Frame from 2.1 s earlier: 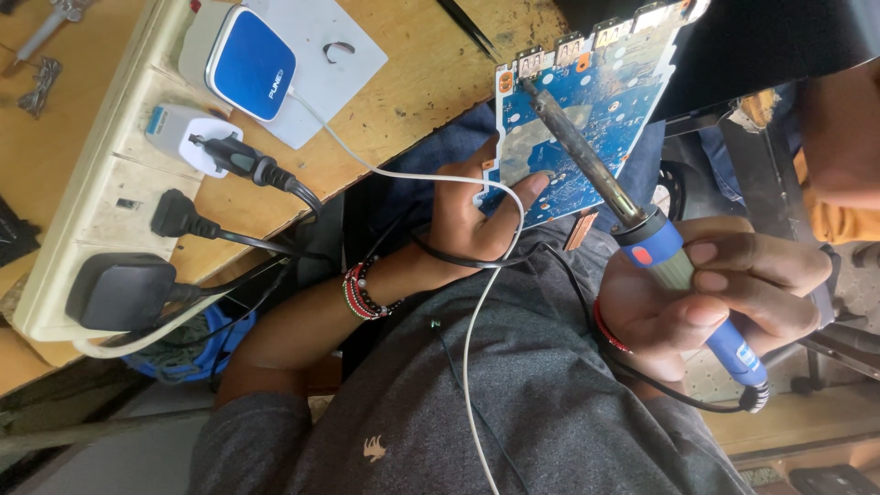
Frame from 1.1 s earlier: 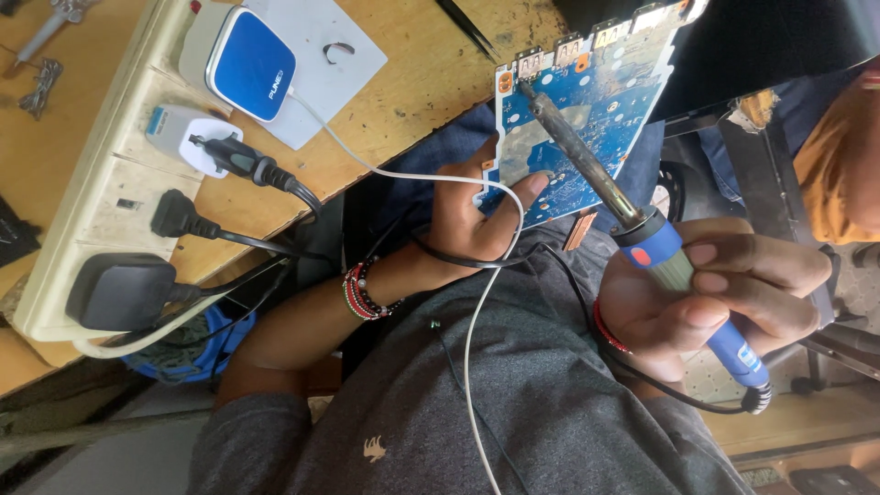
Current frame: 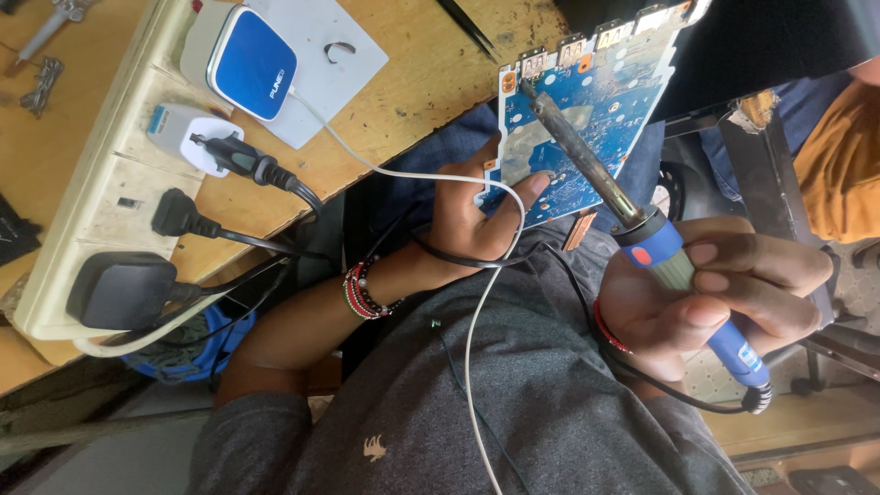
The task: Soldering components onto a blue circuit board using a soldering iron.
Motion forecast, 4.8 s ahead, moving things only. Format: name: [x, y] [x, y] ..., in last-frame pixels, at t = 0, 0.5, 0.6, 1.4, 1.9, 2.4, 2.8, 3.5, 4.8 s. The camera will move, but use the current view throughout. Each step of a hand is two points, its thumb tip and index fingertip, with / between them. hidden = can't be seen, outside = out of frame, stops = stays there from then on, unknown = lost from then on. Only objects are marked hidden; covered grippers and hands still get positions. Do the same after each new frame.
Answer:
blue circuit board: [580, 122] [579, 121] [580, 124] [577, 121] [579, 122] [579, 120] [579, 120] [577, 117] [567, 108]
left hand: [541, 182]/[539, 141] [540, 180]/[537, 139] [541, 181]/[537, 138] [538, 179]/[537, 141] [541, 180]/[540, 141] [539, 179]/[537, 135] [541, 179]/[539, 137] [540, 177]/[535, 132] [535, 171]/[529, 125]

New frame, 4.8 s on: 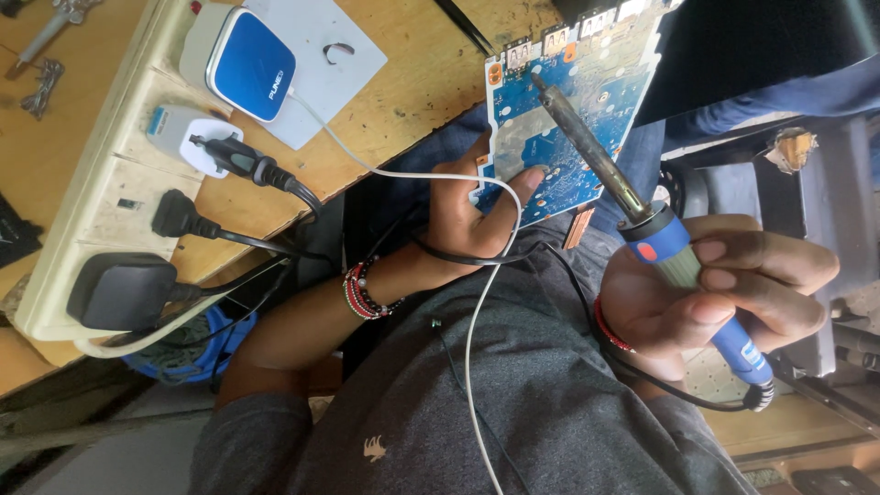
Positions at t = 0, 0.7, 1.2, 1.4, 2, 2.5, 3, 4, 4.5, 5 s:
right hand: [711, 313]/[717, 283] [708, 311]/[719, 282] [712, 308]/[728, 278] [717, 311]/[727, 277] [713, 306]/[730, 276] [715, 305]/[731, 275] [715, 305]/[731, 275] [715, 306]/[730, 276] [714, 302]/[734, 273] [714, 306]/[726, 278]

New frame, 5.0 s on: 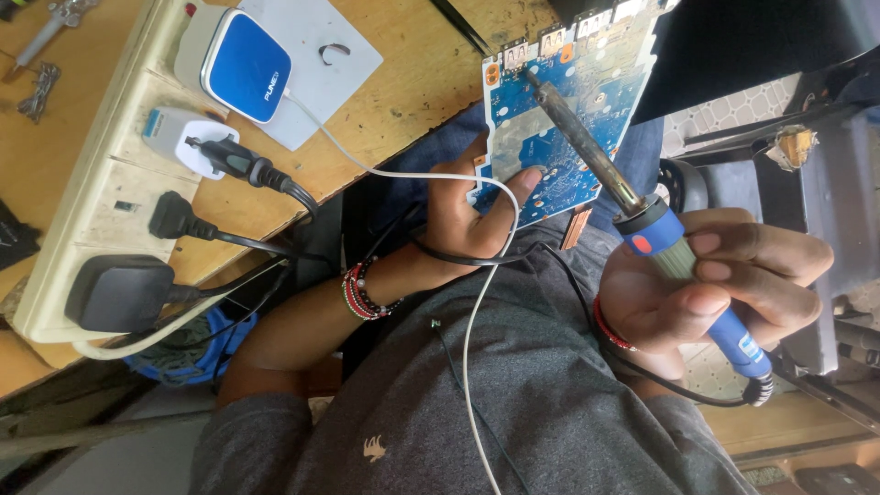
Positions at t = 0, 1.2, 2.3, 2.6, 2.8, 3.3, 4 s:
right hand: [709, 304]/[722, 278] [709, 297]/[731, 271] [713, 294]/[731, 272] [712, 284]/[734, 261] [701, 285]/[727, 263] [698, 280]/[723, 253] [699, 293]/[718, 260]

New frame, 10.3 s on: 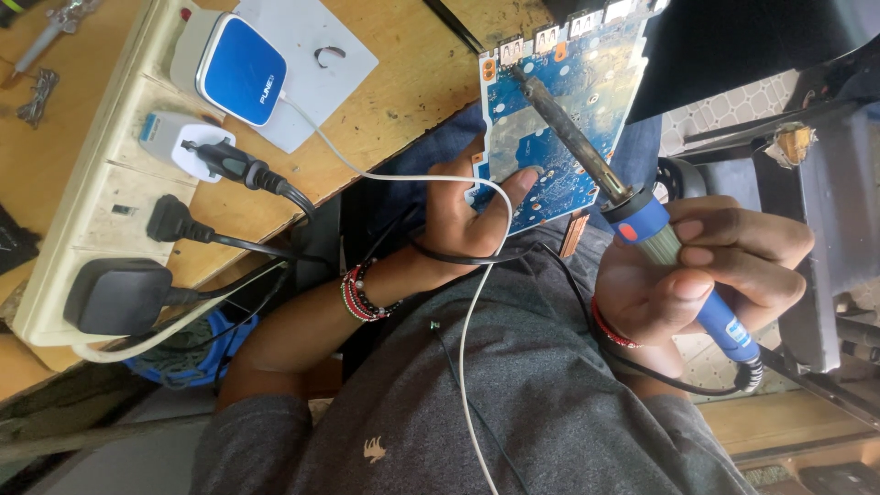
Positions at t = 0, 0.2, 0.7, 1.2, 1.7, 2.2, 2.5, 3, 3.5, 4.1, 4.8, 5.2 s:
blue-handled soldering iron: [638, 219] [636, 217] [633, 219] [633, 218] [633, 217] [637, 218] [637, 219] [635, 219] [636, 219] [634, 216] [861, 385] [838, 402]
right hand: [692, 286]/[715, 258] [689, 284]/[712, 256] [685, 283]/[709, 255] [689, 280]/[709, 254] [689, 280]/[709, 254] [691, 281]/[711, 255] [694, 284]/[711, 257] [691, 286]/[711, 257] [691, 286]/[714, 257] [686, 282]/[707, 256] [650, 364]/[682, 402] [683, 403]/[811, 441]

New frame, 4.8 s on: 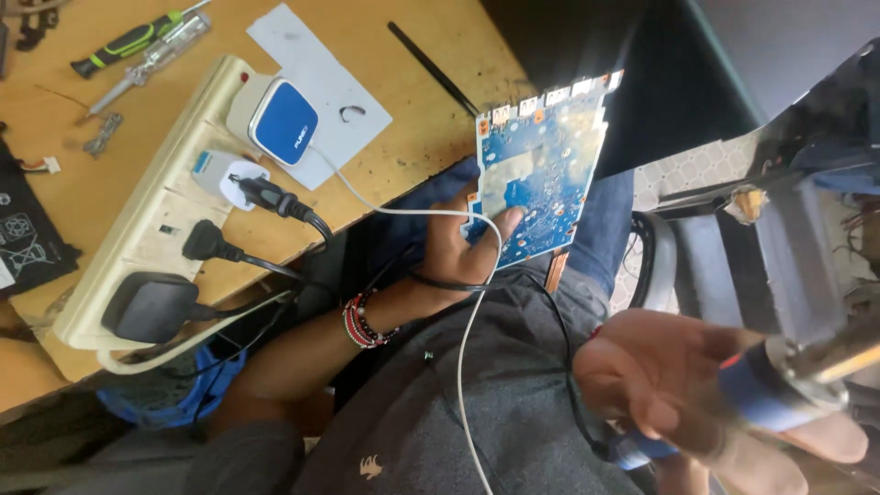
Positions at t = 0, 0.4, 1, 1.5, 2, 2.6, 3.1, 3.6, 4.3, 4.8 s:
blue-handled soldering iron: [777, 385] [785, 421] [753, 418] [736, 411] [727, 406] [721, 393] hidden hidden [715, 384] [720, 405]
right hand: [620, 376]/[646, 404] [657, 426]/[766, 457] [656, 445]/[764, 459] [634, 437]/[674, 453] [642, 431]/[700, 471] [606, 387]/[640, 456] unknown

